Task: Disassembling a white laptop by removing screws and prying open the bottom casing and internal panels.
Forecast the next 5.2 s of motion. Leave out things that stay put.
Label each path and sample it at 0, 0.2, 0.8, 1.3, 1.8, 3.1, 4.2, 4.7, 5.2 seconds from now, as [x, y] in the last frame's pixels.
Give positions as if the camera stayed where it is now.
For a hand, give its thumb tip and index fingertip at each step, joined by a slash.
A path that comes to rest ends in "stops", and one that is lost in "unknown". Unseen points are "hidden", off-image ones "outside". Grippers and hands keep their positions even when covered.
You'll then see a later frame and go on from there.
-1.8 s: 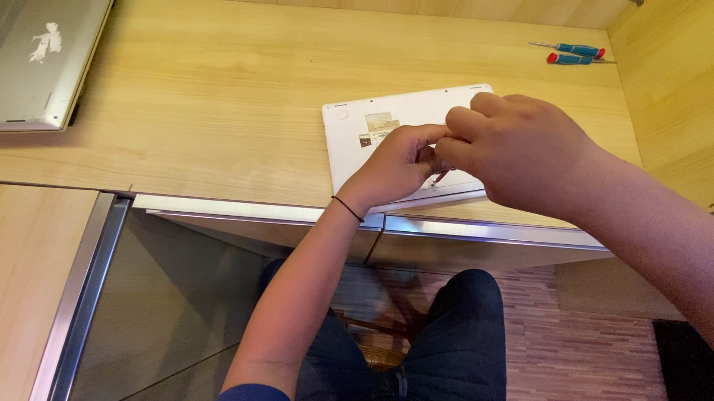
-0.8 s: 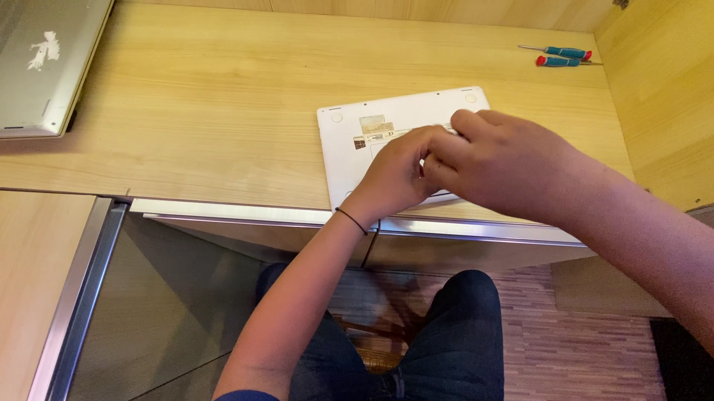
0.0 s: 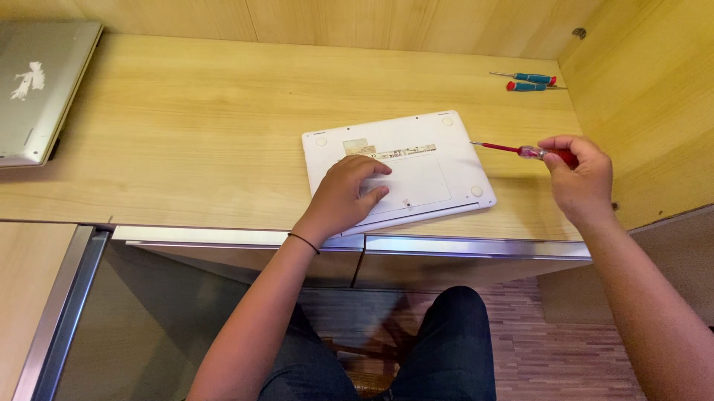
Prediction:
white laptop: [398, 170] [395, 171] [397, 171] [398, 172] [399, 174] [399, 174] [399, 188] stops
red screwdriver: [531, 153] [530, 156] [523, 114] stops
teal screwdriver with red cap: [531, 87] [531, 87] [531, 87] [526, 84] [595, 90] [590, 126] [462, 224] [460, 257] [469, 242]
left hand: [384, 189]/[388, 175] [386, 197]/[391, 180] [380, 190]/[389, 178] [381, 191]/[389, 180] [394, 178]/[400, 159] [500, 127]/[511, 113] [352, 182]/[352, 158] stops
right hand: [548, 156]/[542, 145] [545, 159]/[540, 150] [520, 92]/[519, 73] [517, 92]/[515, 87] [593, 84]/[597, 79] [575, 119]/[576, 123] [459, 218]/[466, 219] [470, 252]/[468, 253] [471, 226]/[472, 236]

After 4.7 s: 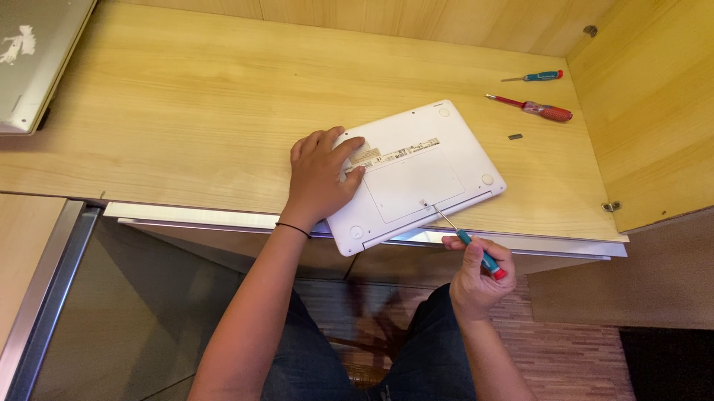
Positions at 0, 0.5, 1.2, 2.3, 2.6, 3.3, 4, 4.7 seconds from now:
white laptop: [406, 175] [407, 175] [406, 175] [405, 169] [404, 169] [412, 172] [400, 176] [348, 137]
teal screwdriver with red cap: [471, 244] [479, 225] [454, 240] [498, 213] [480, 229] [484, 226] [504, 176] [435, 160]
white access panel cover: [414, 185] [414, 185] [414, 185] [420, 177] [417, 175] [428, 158] [403, 133] [283, 90]
left hand: [359, 169]/[361, 143] [357, 168]/[359, 143] [359, 170]/[361, 144] [414, 213]/[409, 192] [413, 209]/[409, 192] [424, 177]/[436, 164] [395, 156]/[400, 144] [249, 88]/[251, 89]
right hand: [474, 243]/[472, 244] [477, 217]/[478, 227] [454, 232]/[450, 247] [490, 202]/[489, 215] [469, 227]/[472, 222] [478, 224]/[478, 219] [489, 193]/[496, 176] [403, 181]/[425, 164]

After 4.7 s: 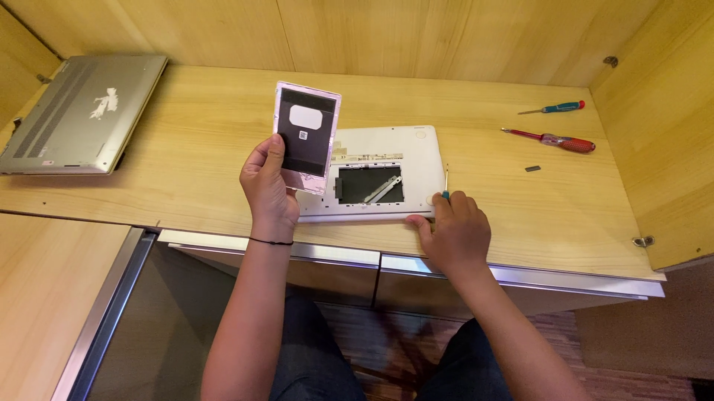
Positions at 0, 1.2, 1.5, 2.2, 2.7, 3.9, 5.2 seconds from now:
teal screwdriver with red cap: [446, 195] [467, 173] stops
white access panel cover: [305, 137] [256, 159] [258, 162] [258, 160] [253, 160] [450, 370] [290, 398]
left hand: [275, 138]/[277, 139] [226, 157]/[230, 159] [231, 156]/[235, 160] [226, 156]/[232, 158] [222, 160]/[223, 156] [423, 380]/[418, 371] [284, 363]/[293, 361]
right hand: [415, 215]/[437, 199] [374, 186]/[379, 186] [375, 180]/[381, 179] [367, 211]/[369, 200] [370, 200]/[377, 198] [476, 374]/[473, 359] [312, 233]/[316, 234]

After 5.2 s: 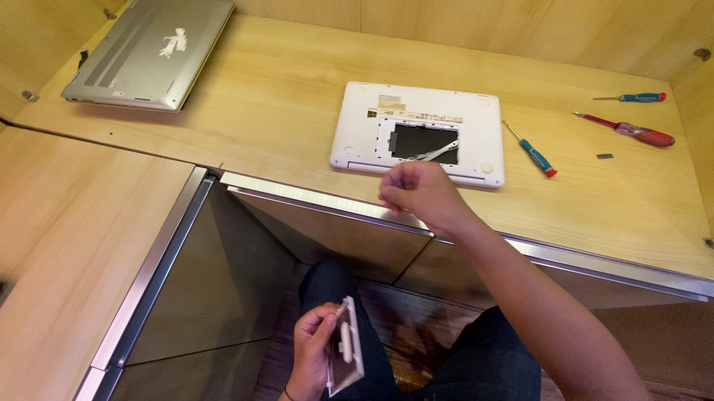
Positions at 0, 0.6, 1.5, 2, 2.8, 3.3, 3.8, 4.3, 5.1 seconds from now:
white laptop: [418, 134] [418, 134] [418, 134] [418, 134] [427, 134] [429, 145] [437, 174] [432, 151] [436, 146]
red screwdriver: [627, 129] [627, 129] [627, 129] [627, 129] [632, 134] [639, 124] [657, 134] stops
white access panel cover: [345, 346] [312, 338] [263, 108] stops
left hand: [334, 316]/[341, 316] [295, 332]/[306, 333] [253, 130]/[257, 126] [268, 136]/[261, 116] [391, 180]/[404, 157] [415, 189]/[406, 176] [406, 180]/[389, 175] [400, 175]/[398, 145] [470, 222]/[458, 173]
right hand: [380, 192]/[385, 193] [308, 123]/[301, 129] [561, 193]/[566, 163] [561, 198]/[553, 176] [636, 149]/[634, 131] [629, 151]/[618, 138] [593, 152]/[582, 153] [525, 208]/[513, 187] [519, 205]/[517, 178]

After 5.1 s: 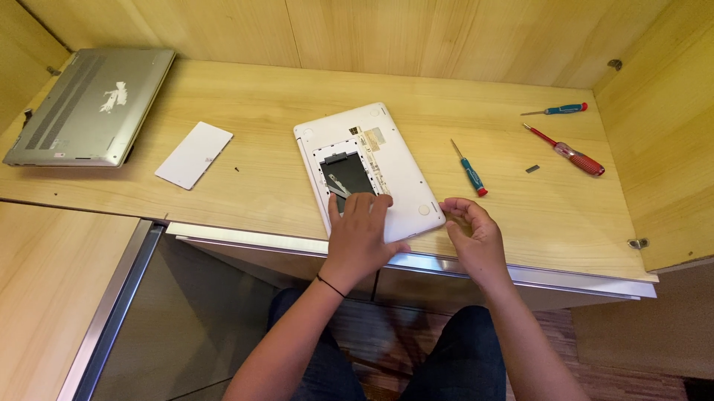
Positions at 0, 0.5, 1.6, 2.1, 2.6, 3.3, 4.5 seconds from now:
white laptop: [367, 176] [368, 178] [375, 177] [390, 155] [372, 152] [342, 169] [340, 203]
left hand: [403, 247]/[387, 202] [395, 227]/[395, 203] [396, 244]/[383, 223] [401, 246]/[372, 231] [386, 240]/[349, 240] [347, 247]/[271, 206] [317, 228]/[282, 172]
right hand: [448, 226]/[445, 200] [442, 225]/[436, 206] [443, 230]/[454, 205] [451, 229]/[456, 188] [450, 205]/[435, 181] [461, 190]/[460, 170] [468, 184]/[478, 171]

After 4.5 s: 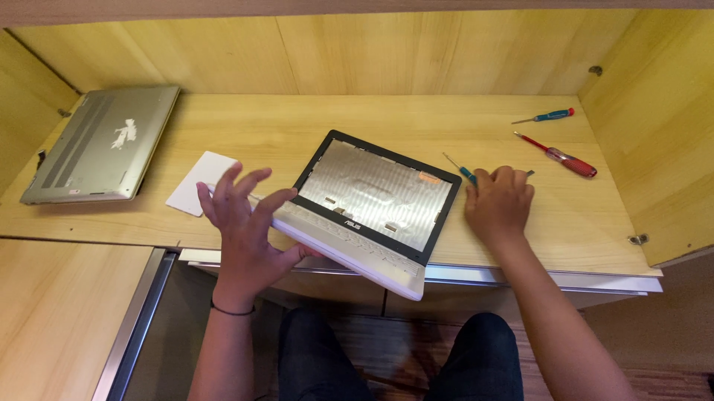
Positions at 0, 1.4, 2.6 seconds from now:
white laptop: [348, 217] [395, 177] [394, 178]
teal screwdriver with red cap: [467, 174] [498, 116] [469, 98]
left hand: [328, 243]/[292, 192] [351, 155]/[314, 158] [379, 170]/[383, 163]
right hand: [470, 191]/[478, 178] [511, 105]/[537, 77] [468, 100]/[481, 59]

